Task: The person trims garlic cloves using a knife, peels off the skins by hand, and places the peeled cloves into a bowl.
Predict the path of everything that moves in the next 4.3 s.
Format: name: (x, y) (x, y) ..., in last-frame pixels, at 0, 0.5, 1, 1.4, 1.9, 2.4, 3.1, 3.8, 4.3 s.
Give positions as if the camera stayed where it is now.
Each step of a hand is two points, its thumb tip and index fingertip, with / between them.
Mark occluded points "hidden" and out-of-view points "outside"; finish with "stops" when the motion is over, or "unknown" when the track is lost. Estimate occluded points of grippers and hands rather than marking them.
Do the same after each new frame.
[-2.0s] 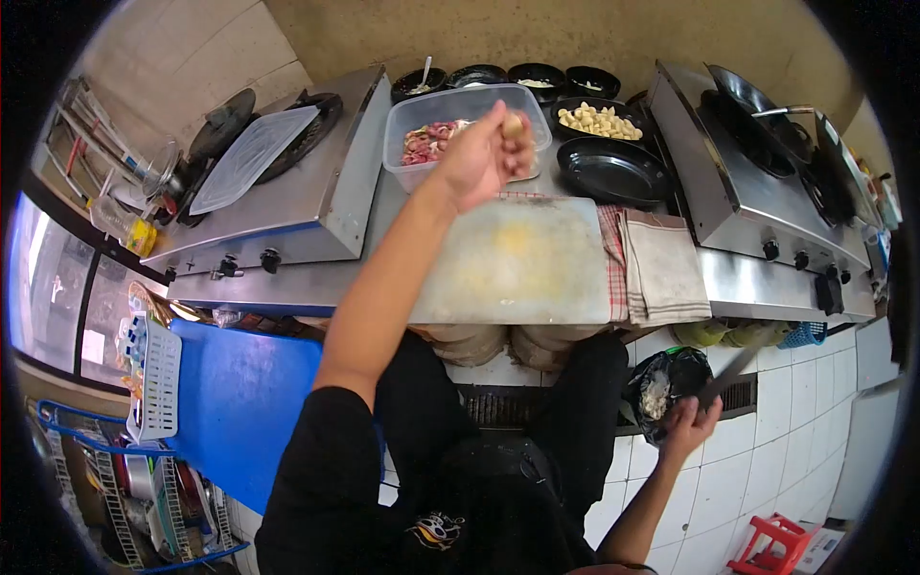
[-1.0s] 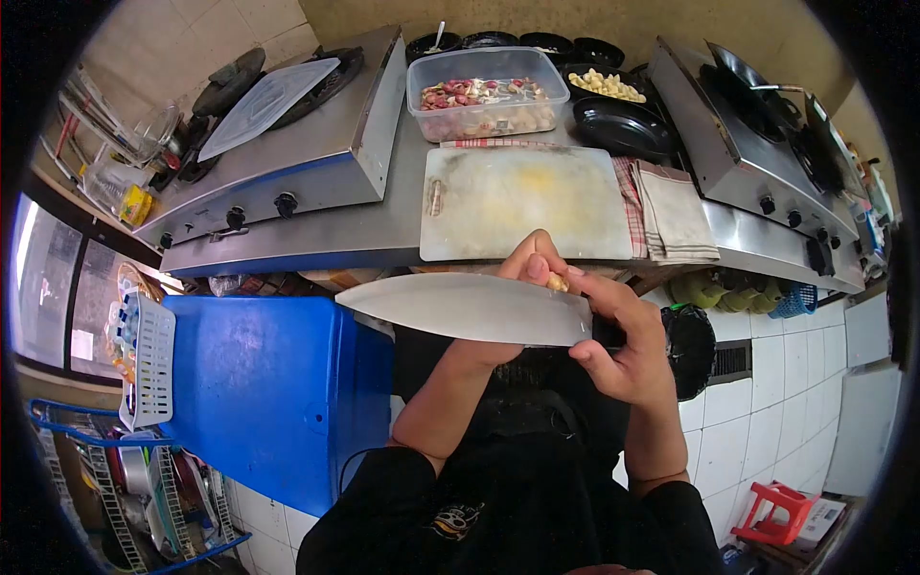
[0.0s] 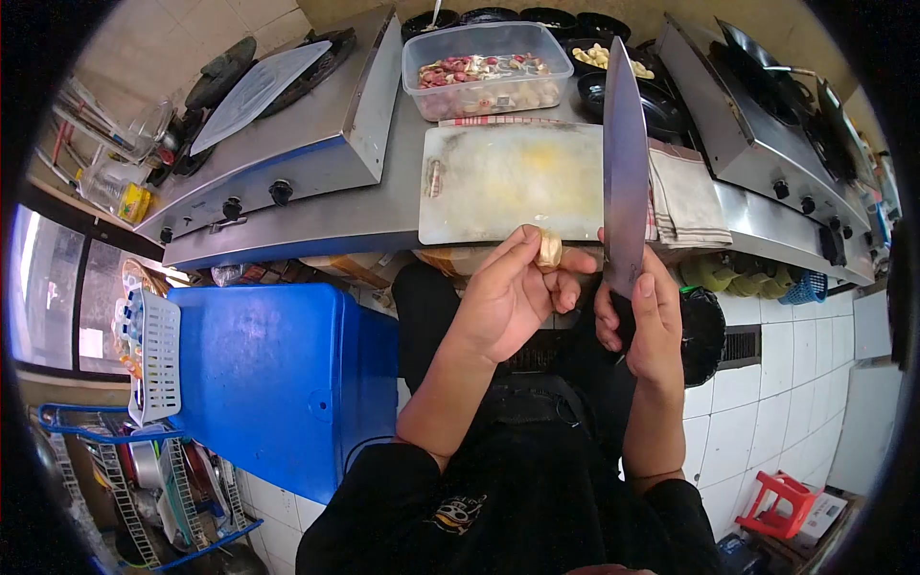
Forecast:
large chef's knife: (624, 194) (622, 194) (517, 254) (502, 265) (506, 285) (595, 220) (627, 206) (607, 206) (585, 206)
garlic clove: (548, 249) (540, 239) (566, 254) (563, 263) (566, 269) (569, 276) (572, 265) (580, 260) (584, 264)
left hand: (527, 228)/(553, 242) (516, 232)/(538, 220) (544, 257)/(562, 236) (553, 281)/(558, 243) (564, 300)/(576, 266) (590, 288)/(570, 255) (575, 279)/(569, 249) (580, 278)/(574, 242) (586, 285)/(579, 254)
right hand: (645, 270)/(604, 241) (640, 264)/(600, 244) (582, 311)/(584, 250) (578, 323)/(578, 259) (586, 337)/(574, 269) (621, 307)/(582, 269) (639, 275)/(584, 289) (631, 292)/(611, 238) (625, 300)/(596, 247)

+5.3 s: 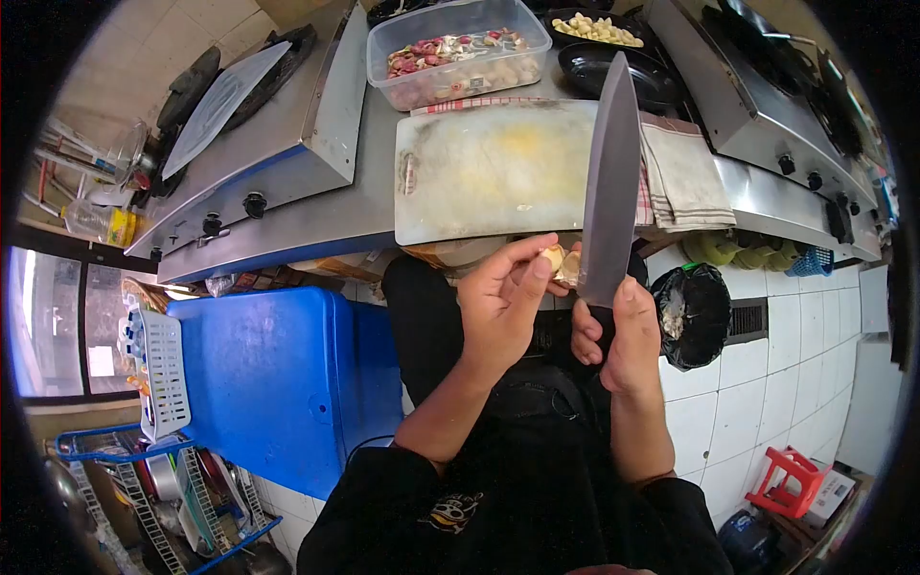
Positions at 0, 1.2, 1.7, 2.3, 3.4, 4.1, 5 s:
large chef's knife: (609, 201) (558, 152) (547, 139) (495, 216) (548, 178) (719, 214) (719, 321)
garlic clove: (553, 259) (521, 220) (518, 222) (536, 252) (535, 246) (517, 239) (590, 12)
left hand: (546, 262)/(550, 237) (517, 228)/(516, 208) (518, 231)/(510, 212) (536, 268)/(522, 249) (542, 260)/(536, 223) (495, 235)/(519, 219) (588, 6)/(587, 7)
right hand: (632, 272)/(574, 257) (580, 180)/(598, 162) (579, 178)/(603, 187) (576, 287)/(559, 255) (579, 263)/(542, 251) (704, 258)/(678, 257) (711, 332)/(709, 337)

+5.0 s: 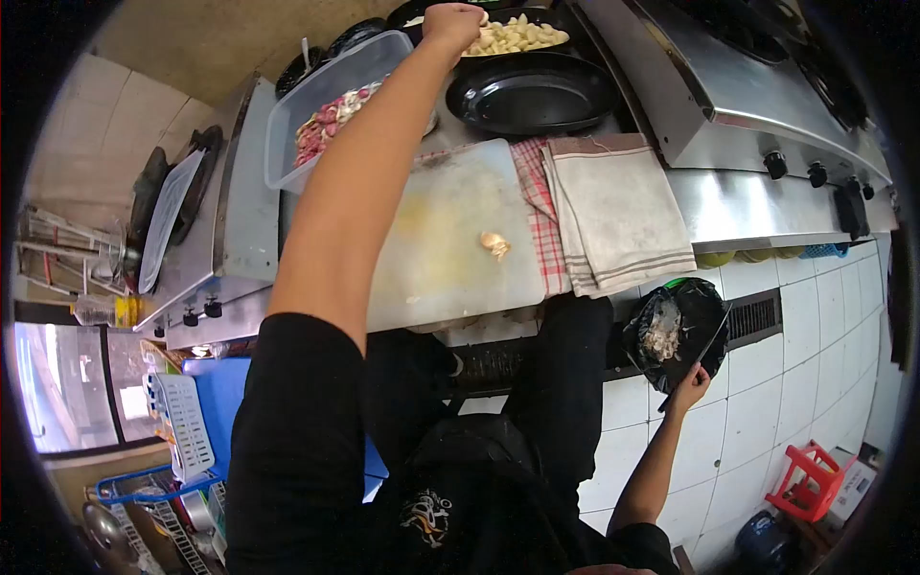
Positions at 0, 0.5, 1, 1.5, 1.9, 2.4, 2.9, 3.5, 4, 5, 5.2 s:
large chef's knife: (707, 348) (718, 377) (724, 405) (629, 374) (366, 408) (307, 427) (336, 427) (328, 409) (348, 401) (305, 429) (307, 416)
garlic clove: (494, 244) (494, 244) (485, 239) (412, 290) (352, 402) (339, 426) (343, 431) (362, 423) (372, 420) (365, 418) (363, 420)
left hand: (476, 12)/(479, 12) (477, 172)/(482, 157) (480, 256)/(484, 237) (399, 316)/(414, 273) (328, 424)/(331, 400) (315, 447)/(318, 419) (317, 456)/(323, 446) (342, 445)/(341, 415) (362, 443)/(350, 413) (315, 436)/(363, 391) (325, 450)/(356, 400)
right hand: (696, 362)/(696, 366) (713, 389)/(704, 385) (712, 422)/(703, 416) (609, 427)/(607, 397) (394, 497)/(403, 431) (345, 518)/(351, 455) (362, 518)/(370, 451) (366, 509)/(373, 443) (374, 497)/(373, 437) (361, 481)/(358, 446) (361, 477)/(362, 438)

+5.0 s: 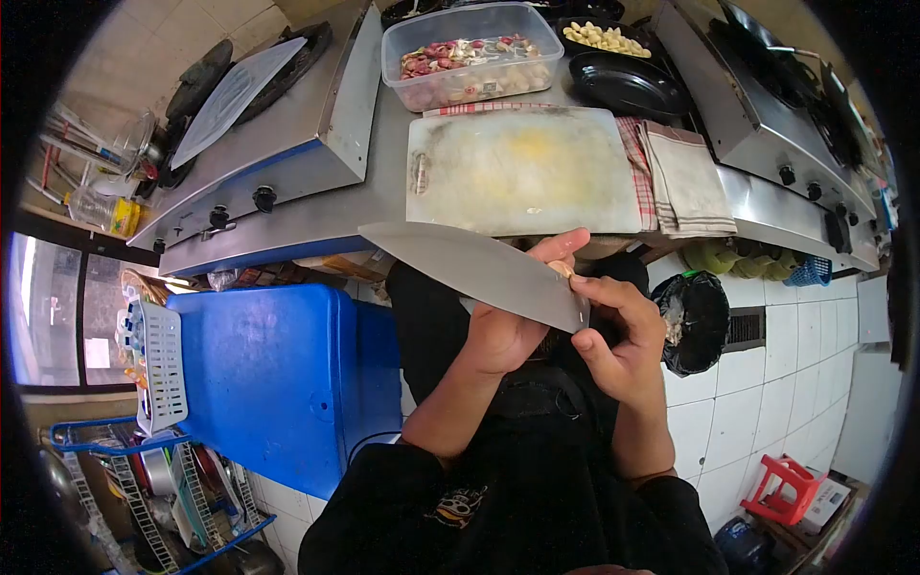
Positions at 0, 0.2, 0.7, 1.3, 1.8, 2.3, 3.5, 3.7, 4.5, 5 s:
large chef's knife: (492, 276) (502, 258) (487, 279) (479, 291) (538, 250) (627, 211) (594, 222) (592, 218) (623, 210) (647, 222)
garlic clove: (561, 269) (565, 267) (554, 271) (546, 276) (540, 271) (559, 290) (570, 280) (567, 281) (571, 268) (557, 250)
left hand: (524, 273)/(574, 234) (540, 288)/(571, 239) (517, 272)/(564, 228) (519, 283)/(549, 267) (522, 277)/(543, 265) (567, 298)/(567, 279) (573, 299)/(562, 265) (575, 301)/(560, 266) (558, 266)/(569, 251) (536, 241)/(560, 240)
right hand: (565, 334)/(577, 283) (566, 328)/(581, 275) (564, 344)/(581, 268) (562, 349)/(572, 273) (582, 338)/(575, 278) (632, 305)/(571, 308) (635, 317)/(597, 257) (626, 317)/(585, 266) (637, 292)/(582, 284) (656, 280)/(612, 280)

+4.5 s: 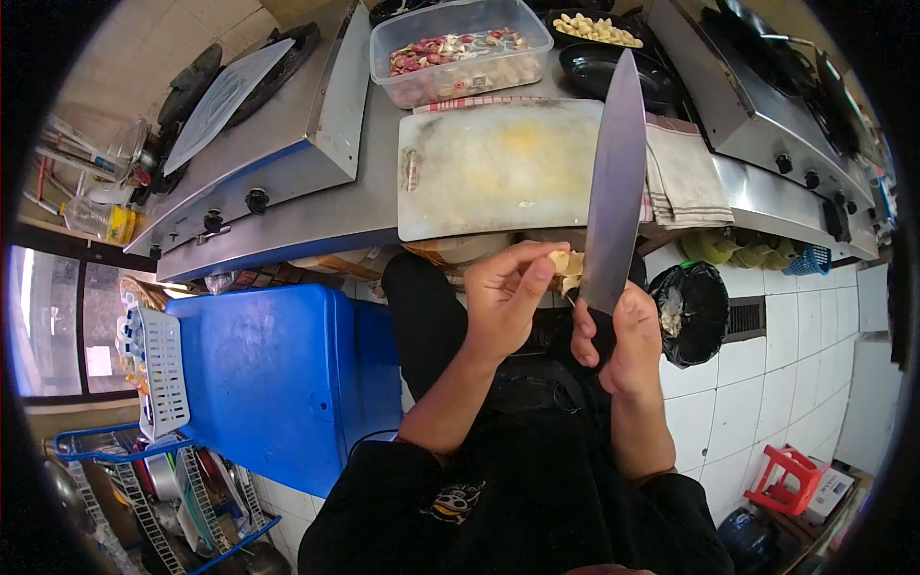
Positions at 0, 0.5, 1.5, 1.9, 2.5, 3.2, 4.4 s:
large chef's knife: (614, 201) (640, 213) (761, 302) (744, 307) (734, 327) (701, 342) (715, 334)
garlic clove: (562, 262) (549, 243) (676, 281) (721, 331) (720, 273) hidden hidden
left hand: (548, 261)/(560, 244) (527, 235)/(551, 233) (680, 273)/(707, 265) (730, 325)/(739, 322) (717, 266)/(724, 266) (581, 12)/(569, 8) (489, 71)/(480, 60)
right hand: (630, 285)/(574, 278) (650, 272)/(605, 273) (751, 319)/(745, 318) (743, 345)/(736, 340) (729, 342)/(721, 342) (683, 359)/(682, 365) (690, 351)/(690, 355)

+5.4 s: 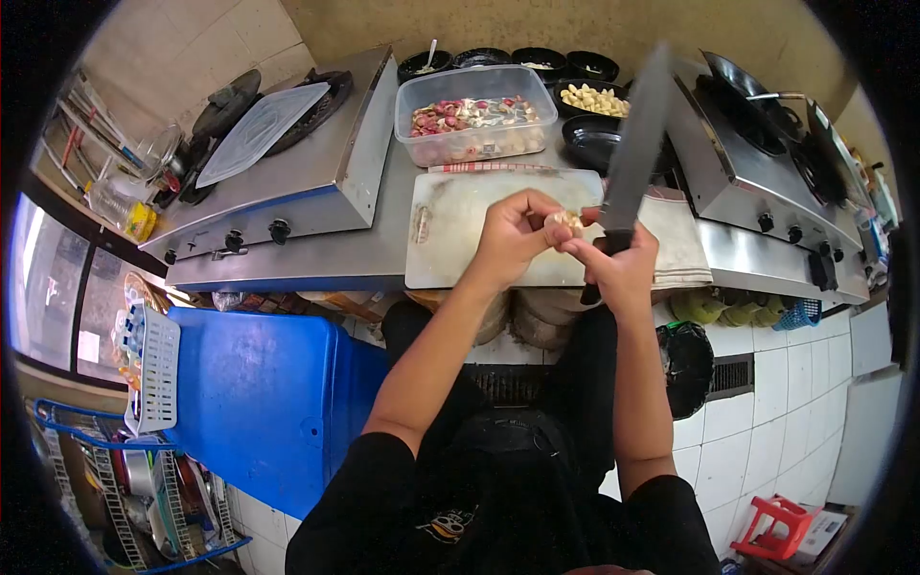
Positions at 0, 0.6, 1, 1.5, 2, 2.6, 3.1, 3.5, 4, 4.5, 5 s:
large chef's knife: (630, 170) (563, 177) (577, 173) (604, 197) (635, 219) (638, 206) (668, 233) (672, 290) (608, 187) (576, 188) (573, 188)
garlic clove cluster: (568, 223) (537, 233) (531, 233) (529, 234) (543, 235) (542, 248) (542, 261) (541, 268) (532, 236) (507, 223) (486, 247)
left hand: (564, 226)/(555, 217) (525, 228)/(535, 224) (522, 239)/(524, 226) (517, 242)/(511, 226) (522, 257)/(513, 241) (531, 265)/(529, 229) (530, 278)/(530, 242) (531, 285)/(532, 247) (516, 239)/(522, 221) (511, 221)/(505, 210) (476, 233)/(504, 221)
right hand: (564, 241)/(585, 215) (541, 236)/(546, 247) (533, 241)/(539, 233) (532, 245)/(541, 234) (546, 246)/(554, 226) (552, 255)/(555, 230) (550, 273)/(570, 256) (546, 287)/(564, 272) (546, 246)/(551, 238) (557, 231)/(568, 234) (571, 240)/(567, 255)

